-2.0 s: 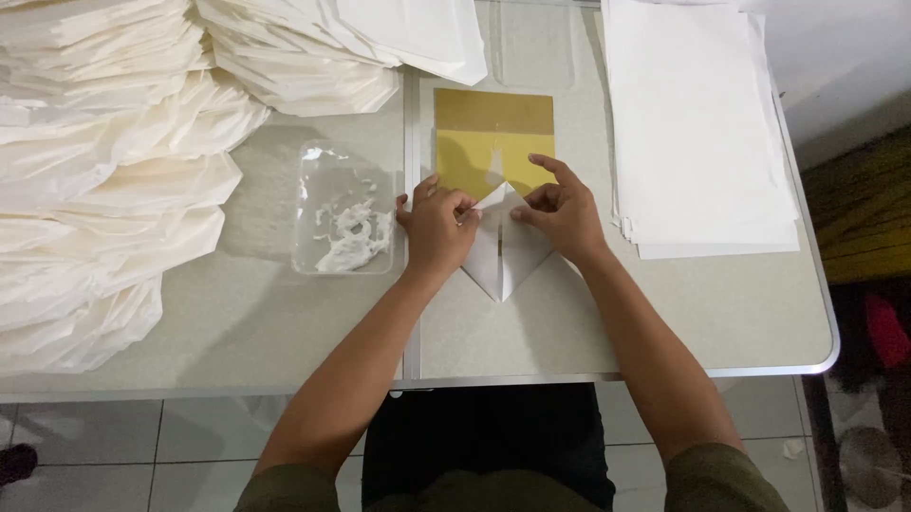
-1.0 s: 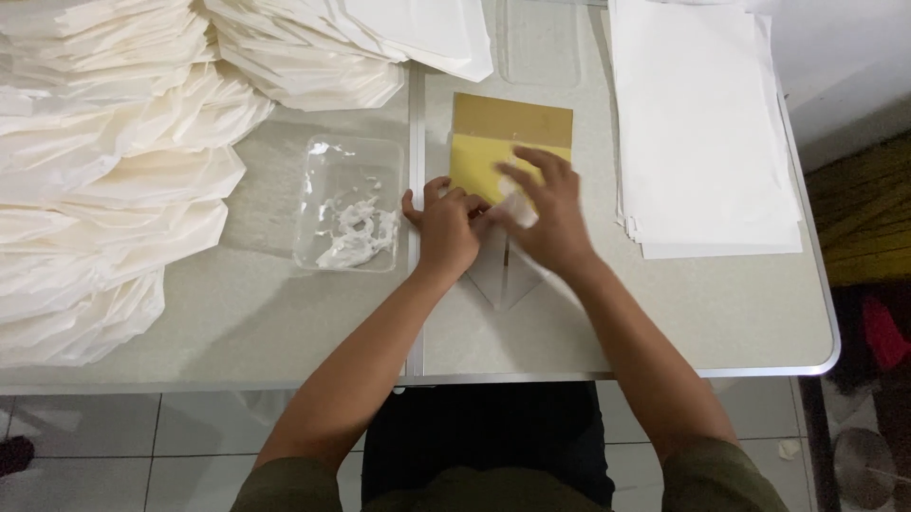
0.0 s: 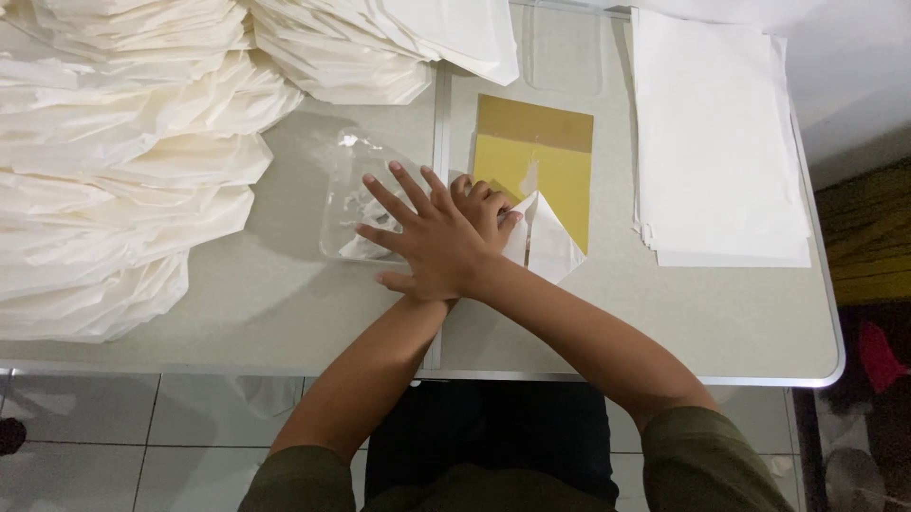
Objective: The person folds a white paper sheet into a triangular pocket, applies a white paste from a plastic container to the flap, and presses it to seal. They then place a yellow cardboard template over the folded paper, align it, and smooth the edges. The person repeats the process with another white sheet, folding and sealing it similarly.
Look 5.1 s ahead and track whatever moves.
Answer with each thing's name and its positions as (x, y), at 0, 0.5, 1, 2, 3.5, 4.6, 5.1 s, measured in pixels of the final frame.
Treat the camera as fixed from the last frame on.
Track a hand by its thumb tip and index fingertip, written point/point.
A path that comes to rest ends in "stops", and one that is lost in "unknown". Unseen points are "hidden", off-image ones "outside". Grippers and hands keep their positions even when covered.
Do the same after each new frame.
left hand: (515, 214)/(506, 209) (516, 210)/(504, 206) (517, 217)/(508, 204) (525, 235)/(525, 206) (551, 252)/(541, 212) (545, 246)/(544, 211) (503, 220)/(510, 185)
right hand: (378, 257)/(354, 234) (391, 260)/(371, 199) (564, 237)/(546, 205) (543, 231)/(541, 188) (535, 213)/(530, 186) (562, 214)/(567, 160) (554, 224)/(562, 164)

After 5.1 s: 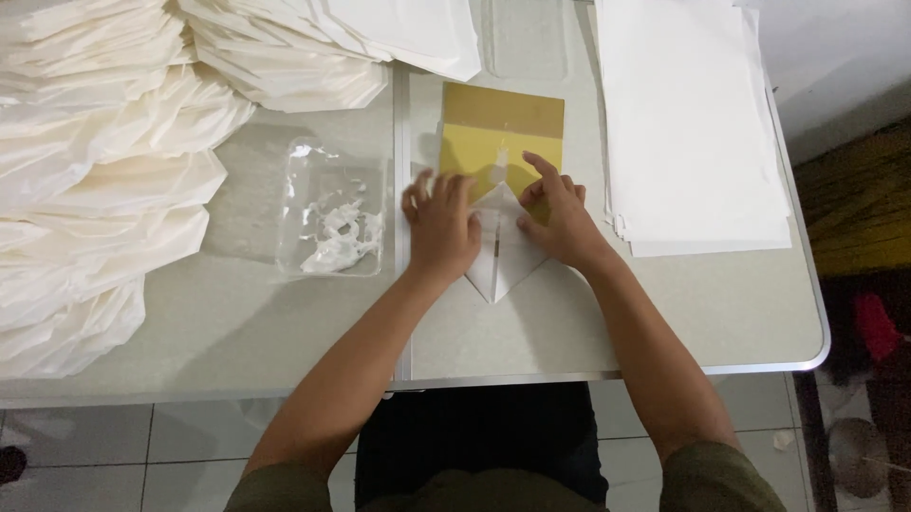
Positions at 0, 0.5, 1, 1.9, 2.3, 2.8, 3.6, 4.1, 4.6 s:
folded white paper: (498, 243) (496, 250) (495, 252) (498, 258) stops
left hand: (471, 221)/(473, 186) (470, 215)/(470, 210) (469, 213)/(472, 209) (482, 225)/(480, 222) (484, 225)/(481, 224) (486, 234)/(484, 232) (488, 243)/(490, 242) (491, 231)/(488, 227) (489, 219)/(484, 216)
right hand: (521, 222)/(524, 160) (520, 225)/(521, 159) (520, 225)/(517, 167) (521, 237)/(526, 192) (516, 233)/(517, 202) (516, 244)/(510, 220) (511, 249)/(502, 231) (521, 244)/(516, 221) (519, 243)/(518, 218)

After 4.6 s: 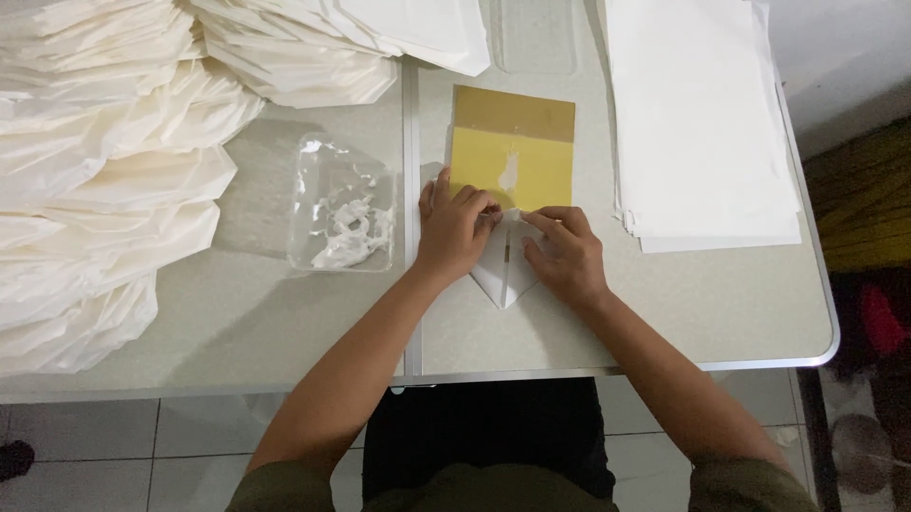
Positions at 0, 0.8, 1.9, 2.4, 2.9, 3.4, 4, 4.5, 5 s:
left hand: (498, 215)/(493, 212) (496, 214)/(496, 210) (490, 217)/(500, 204) (486, 215)/(497, 208) (483, 229)/(487, 228) (496, 238)/(488, 230) (500, 248)/(488, 226) stops
right hand: (528, 240)/(527, 215) (522, 244)/(517, 203) (530, 250)/(510, 207) (538, 247)/(533, 206) (535, 241)/(533, 204) (516, 242)/(518, 208) (505, 251)/(512, 211) (513, 247)/(524, 206) (511, 250)/(521, 207)

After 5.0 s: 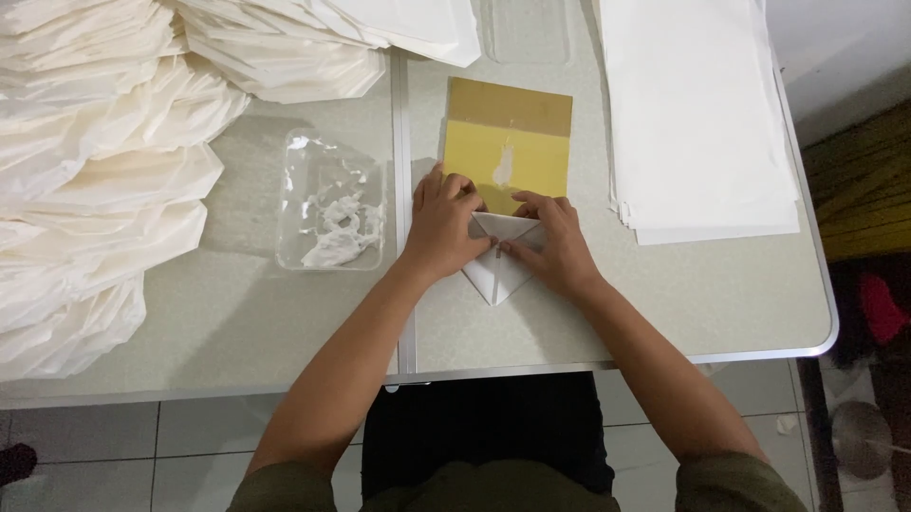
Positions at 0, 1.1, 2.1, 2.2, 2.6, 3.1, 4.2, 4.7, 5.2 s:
folded white paper: (498, 256) (492, 254) (500, 254) (501, 254) (505, 250) (531, 238) (531, 229) stops
yellow cardboard template: (507, 145) (507, 145) (507, 145) (507, 145) (507, 145) (523, 146) stops
left hand: (493, 241)/(480, 215) (482, 223)/(486, 204) (488, 222)/(487, 212) (487, 221)/(483, 216) (487, 211)/(488, 212) (521, 262)/(524, 225) (522, 255)/(514, 250) (514, 250)/(506, 253) (514, 244)/(505, 252)
right hand: (505, 244)/(514, 201) (506, 262)/(493, 244) (539, 254)/(521, 231) (538, 268)/(521, 234) (521, 264)/(509, 253) (544, 246)/(555, 226) (546, 257)/(555, 242) (545, 252)/(543, 234) (543, 249)/(545, 223)

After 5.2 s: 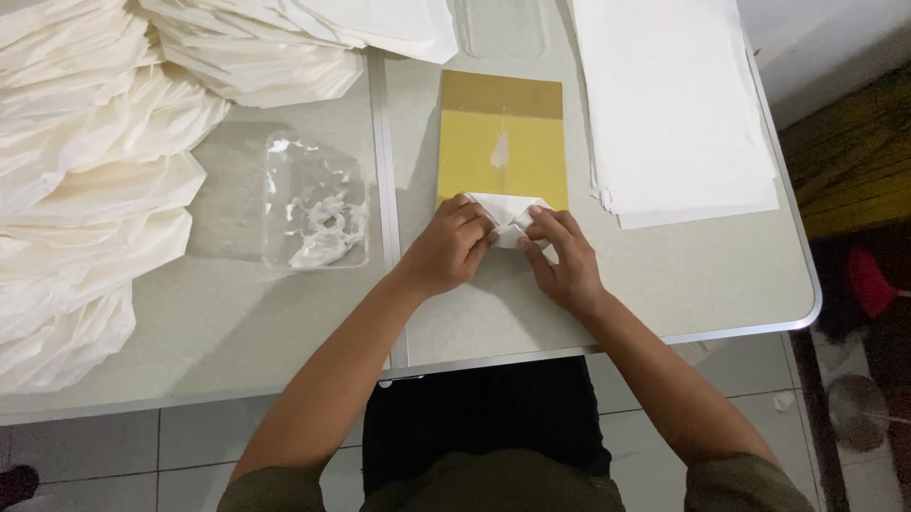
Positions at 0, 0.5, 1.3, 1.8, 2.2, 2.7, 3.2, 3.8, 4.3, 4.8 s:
folded white paper: (507, 220) (502, 229) (501, 231) (499, 231) (499, 230) (495, 230) (495, 231) (498, 227) (491, 232) (488, 233)
left hand: (497, 235)/(490, 243) (487, 231)/(484, 241) (487, 229)/(486, 234) (489, 223)/(482, 233) (488, 221)/(482, 229) (487, 218)/(471, 191) (485, 227)/(461, 195) (485, 225)/(458, 196) (483, 229)/(456, 209) (466, 234)/(457, 210)
right hand: (526, 238)/(526, 212) (517, 238)/(522, 193) (514, 232)/(519, 176) (509, 233)/(510, 181) (506, 232)/(507, 179) (492, 230)/(502, 160) (491, 230)/(526, 158) (497, 248)/(540, 167) (498, 233)/(517, 170) (510, 236)/(504, 187)

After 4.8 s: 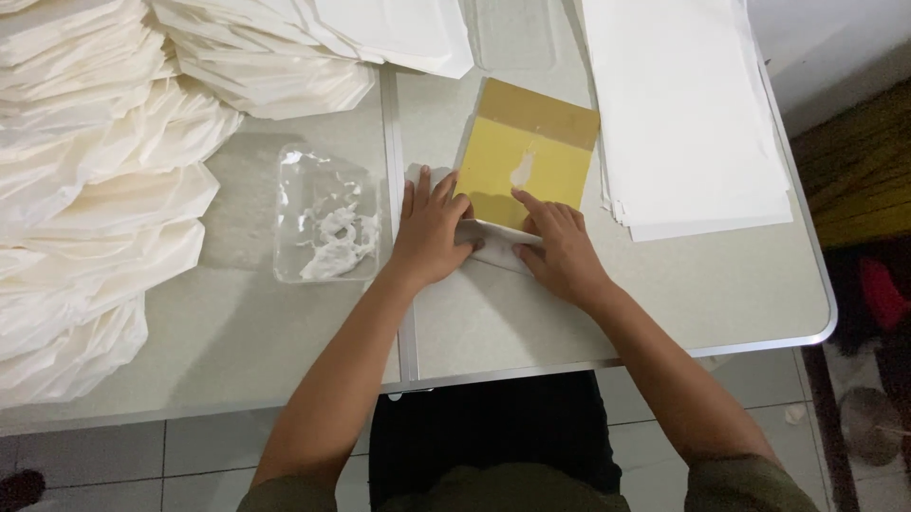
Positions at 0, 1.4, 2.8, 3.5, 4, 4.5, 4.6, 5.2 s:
left hand: (476, 247)/(468, 222) (480, 251)/(470, 224) (494, 265)/(490, 252) (490, 244)/(479, 195) (493, 245)/(477, 187) (483, 232)/(462, 181) (482, 231)/(459, 179) (481, 232)/(445, 184)
right hand: (520, 249)/(515, 199) (516, 250)/(512, 217) (534, 242)/(510, 196) (551, 217)/(537, 168) (527, 222)/(531, 171) (533, 213)/(517, 174) stops

